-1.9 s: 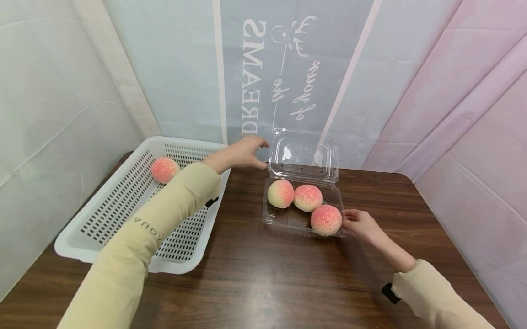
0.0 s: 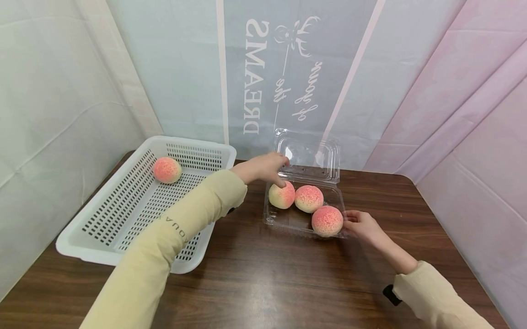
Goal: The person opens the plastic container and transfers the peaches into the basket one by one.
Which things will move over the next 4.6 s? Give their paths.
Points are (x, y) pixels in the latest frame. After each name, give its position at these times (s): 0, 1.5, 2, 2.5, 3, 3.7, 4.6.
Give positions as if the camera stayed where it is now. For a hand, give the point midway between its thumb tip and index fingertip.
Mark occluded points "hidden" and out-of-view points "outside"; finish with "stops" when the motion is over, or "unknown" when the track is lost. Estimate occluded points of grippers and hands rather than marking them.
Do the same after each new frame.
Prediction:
left hand: (291, 177) (296, 191) (296, 195) (293, 198) (292, 201) (291, 198) (291, 189)

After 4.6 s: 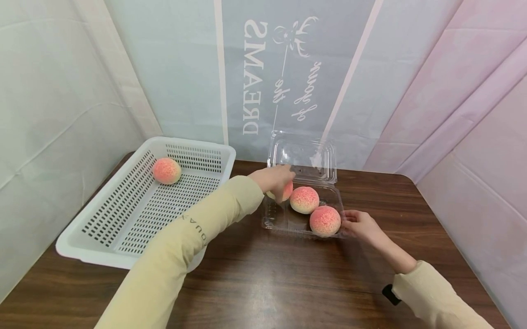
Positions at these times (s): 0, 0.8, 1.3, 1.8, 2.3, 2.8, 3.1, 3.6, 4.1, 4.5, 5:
pink and yellow peach: (281, 189) (280, 183) (281, 178) (282, 173) (281, 170) (279, 166) (276, 165) (272, 163) (267, 160) (262, 158) (255, 156)
left hand: (291, 190) (289, 183) (289, 181) (289, 174) (288, 171) (285, 168) (283, 166) (278, 165) (274, 162) (268, 158) (261, 157)

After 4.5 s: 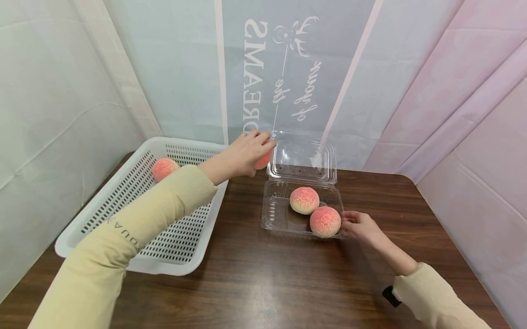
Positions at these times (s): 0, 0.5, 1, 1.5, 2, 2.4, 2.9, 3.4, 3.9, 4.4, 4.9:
pink and yellow peach: (262, 157) (255, 156) (248, 156) (242, 154) (236, 153) (231, 153) (223, 154) (216, 156) (210, 159) (208, 163) (207, 167)
left hand: (268, 158) (262, 157) (253, 155) (248, 155) (241, 153) (236, 153) (229, 156) (221, 158) (215, 160) (212, 164) (211, 168)

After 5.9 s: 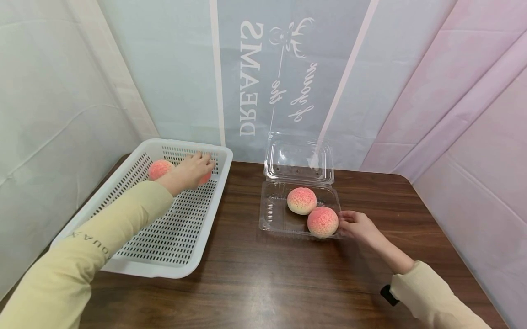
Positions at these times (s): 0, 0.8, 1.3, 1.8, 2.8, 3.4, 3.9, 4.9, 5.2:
left hand: (208, 175) (209, 180) (209, 180) (209, 180) (204, 172) (207, 168) (211, 165) (224, 159) (228, 158)

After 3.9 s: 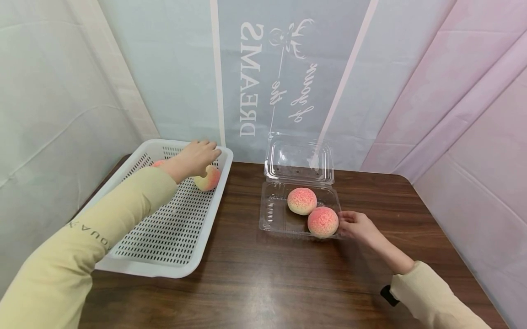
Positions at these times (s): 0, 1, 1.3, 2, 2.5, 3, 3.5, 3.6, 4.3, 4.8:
left hand: (212, 165) (224, 160) (228, 158) (242, 159) (249, 160) (256, 160) (262, 161) (264, 161) (273, 165) (280, 169)

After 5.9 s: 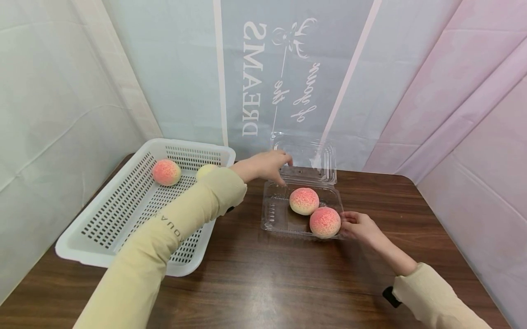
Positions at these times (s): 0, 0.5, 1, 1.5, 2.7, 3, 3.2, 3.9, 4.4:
left hand: (293, 177) (296, 180) (301, 183) (305, 186) (311, 194) stops

